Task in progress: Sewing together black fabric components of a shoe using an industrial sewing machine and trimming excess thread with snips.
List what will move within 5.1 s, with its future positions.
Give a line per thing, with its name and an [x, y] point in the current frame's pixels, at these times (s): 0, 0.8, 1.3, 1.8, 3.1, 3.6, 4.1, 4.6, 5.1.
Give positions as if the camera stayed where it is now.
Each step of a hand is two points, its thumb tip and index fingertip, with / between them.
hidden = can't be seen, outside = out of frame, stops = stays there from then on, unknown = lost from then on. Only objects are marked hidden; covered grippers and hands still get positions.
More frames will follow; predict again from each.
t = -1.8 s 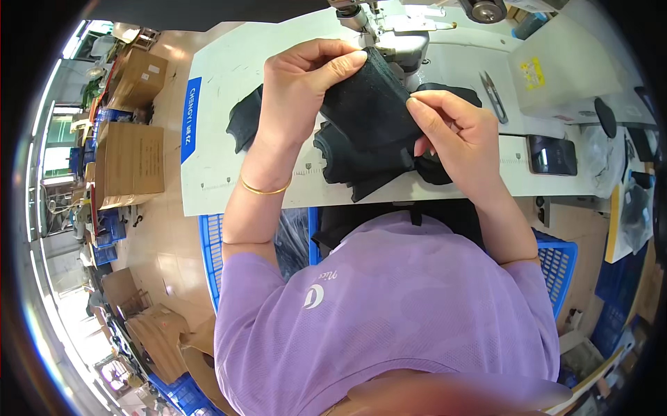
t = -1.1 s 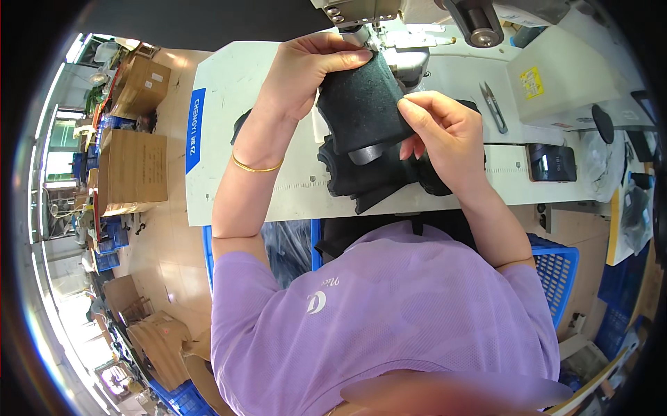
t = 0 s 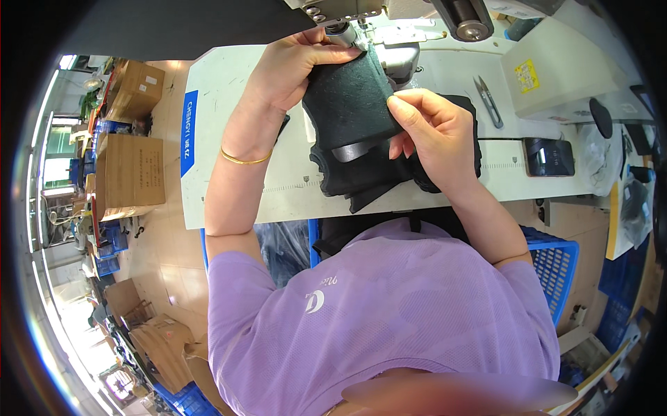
black fabric shoe piece: [351, 101] [345, 98] [342, 99] [339, 94] [362, 72] [364, 69] [363, 70] [365, 64] [362, 62]
left hand: [350, 51]/[321, 48] [352, 66]/[354, 54] [352, 65]/[344, 56] [347, 50]/[350, 32] [362, 95]/[354, 65] [365, 94]/[353, 61] [363, 93]/[359, 70] [366, 92]/[360, 73] [359, 96]/[369, 81]
right hand: [393, 103]/[385, 110] [392, 112]/[382, 123] [387, 115]/[379, 116] [386, 104]/[377, 113] [385, 92]/[376, 88] [386, 89]/[382, 79] [382, 93]/[378, 83] [382, 92]/[376, 88] [386, 87]/[377, 91]

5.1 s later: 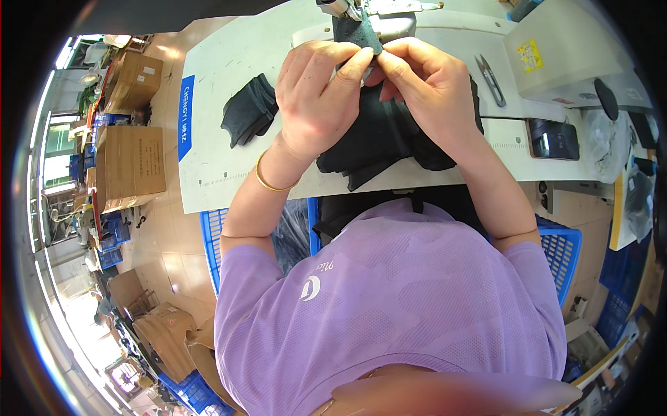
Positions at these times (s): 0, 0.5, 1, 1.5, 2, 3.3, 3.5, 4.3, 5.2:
black fabric shoe piece: [359, 33] [357, 35] [355, 33] [355, 29] [361, 26] [345, 44] [341, 33] [201, 84] hidden
left hand: [356, 68]/[365, 51] [361, 80]/[369, 58] [351, 76]/[360, 56] [345, 67]/[354, 44] [334, 45]/[350, 29] [335, 30]/[347, 17] [336, 30]/[339, 20] [204, 93]/[203, 85] [383, 109]/[371, 92]
right hand: [384, 58]/[375, 63] [393, 53]/[375, 67] [385, 58]/[377, 72] [380, 49]/[372, 65] [380, 55]/[368, 67] [367, 83]/[359, 95] [368, 90]/[361, 102] [405, 94]/[396, 96] [456, 96]/[476, 78]

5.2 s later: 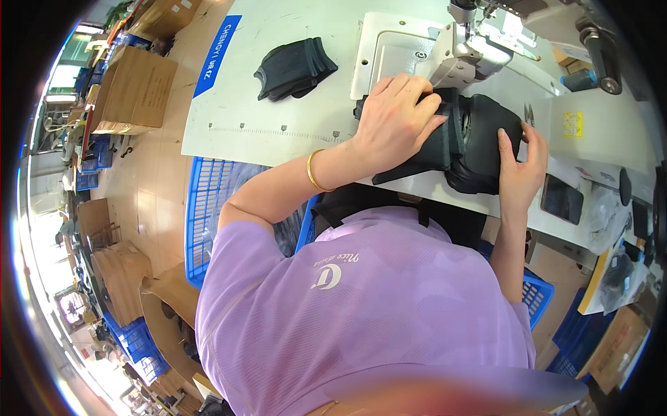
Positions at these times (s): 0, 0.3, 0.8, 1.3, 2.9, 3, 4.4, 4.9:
black fabric shoe piece: [293, 67] [293, 67] [297, 64] [294, 63] [427, 149] [428, 149] [446, 204] [429, 198]
metal thread snips: [528, 116] [528, 116] [528, 116] [535, 124] [509, 153] [509, 153] [546, 183] [550, 158]
left hand: [439, 118]/[435, 98] [432, 116]/[437, 106] [291, 61]/[274, 50] [288, 46]/[278, 42] [430, 120]/[449, 104] [431, 121]/[450, 105] [381, 92]/[410, 85] [432, 165]/[433, 161]
right hand: [502, 133]/[524, 124] [502, 132]/[520, 124] [532, 161]/[547, 156] [533, 130]/[540, 127] [481, 153]/[494, 139] [480, 154]/[493, 139] [506, 184]/[505, 180] [514, 158]/[500, 154]

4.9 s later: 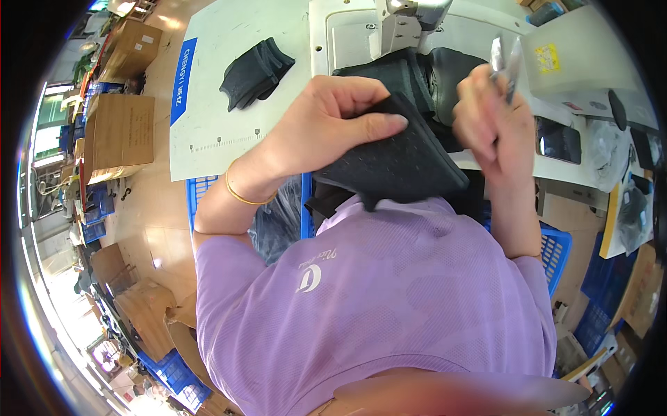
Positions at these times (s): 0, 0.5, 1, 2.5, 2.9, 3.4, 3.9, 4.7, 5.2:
black fabric shoe piece: [394, 158] [369, 136] [291, 107] [271, 55] stops
metal thread snips: [505, 73] [436, 106] hidden [514, 83] stops
black fabric shoe piece: [394, 75] [394, 75] [394, 75] [406, 95] [435, 84] [448, 90] [454, 89] [444, 55] [441, 54]
smooth black lining piece: [448, 81] [448, 81] [448, 81] [462, 89] [497, 65] hidden hidden hidden hidden
left hand: [396, 126]/[398, 122] [377, 97]/[381, 100] [276, 67]/[291, 64] [397, 76]/[389, 62] [395, 64]/[395, 49] [415, 74]/[414, 64] [424, 63]/[418, 51] unknown
right hand: [480, 95]/[466, 96] [421, 121]/[441, 101] [505, 87]/[500, 85] [482, 81]/[494, 72] [516, 74]/[522, 62] [449, 84]/[442, 72] [447, 75]/[440, 65] [447, 82]/[441, 76] [444, 80]/[436, 78]

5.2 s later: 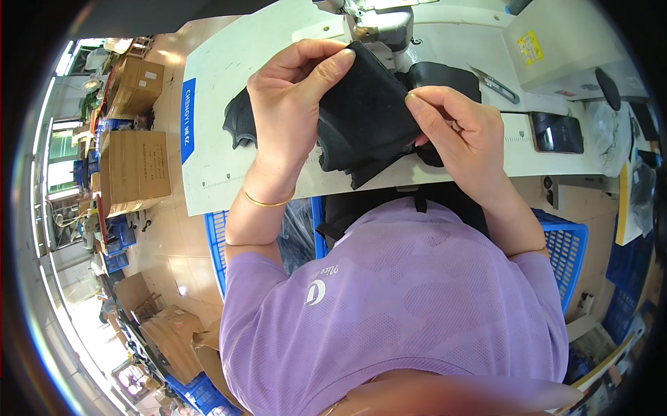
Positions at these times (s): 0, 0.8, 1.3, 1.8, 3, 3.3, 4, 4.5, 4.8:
black fabric shoe piece: [367, 104] [349, 73] [347, 71] [343, 67] [336, 64] [334, 57] [355, 35] stops
left hand: [346, 56]/[344, 46] [344, 21]/[345, 14] [344, 23]/[344, 16] [328, 20]/[327, 11] [340, 26]/[345, 8] [332, 12]/outside [333, 27]/[314, 7] [366, 63]/[346, 29] [360, 54]/[348, 30]
right hand: [412, 104]/[406, 102] [396, 64]/[387, 76] [397, 65]/[386, 77] [392, 68]/[381, 72] [386, 69]/[376, 77] [383, 59]/[371, 67] [369, 46]/[359, 47] [377, 55]/[370, 50] [381, 51]/[370, 53]

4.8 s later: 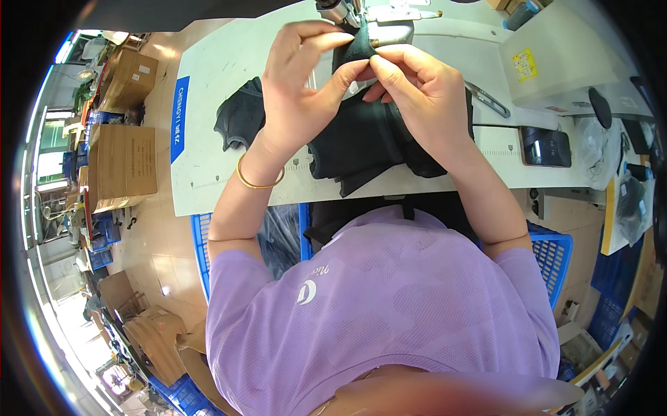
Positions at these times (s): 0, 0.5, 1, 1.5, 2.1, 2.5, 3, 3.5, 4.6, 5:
black fabric shoe piece: [356, 47] [353, 41] [355, 41] [352, 39] [354, 34] [357, 31] [343, 50] [341, 51] [248, 92] [366, 134]
left hand: [357, 64]/[347, 40] [345, 78]/[357, 59] [349, 86]/[359, 64] [346, 78]/[357, 57] [336, 68]/[350, 44] [332, 49]/[347, 31] [330, 42]/[345, 25] [332, 38]/[341, 25] [223, 103]/[218, 72] [329, 152]/[330, 122]
right hand: [378, 63]/[367, 64] [379, 64]/[370, 70] [385, 61]/[369, 70] [380, 65]/[370, 77] [373, 52]/[358, 60] [375, 61]/[363, 71] [367, 75]/[356, 86] [357, 93]/[348, 104] [352, 132]/[353, 100] [408, 134]/[408, 87]

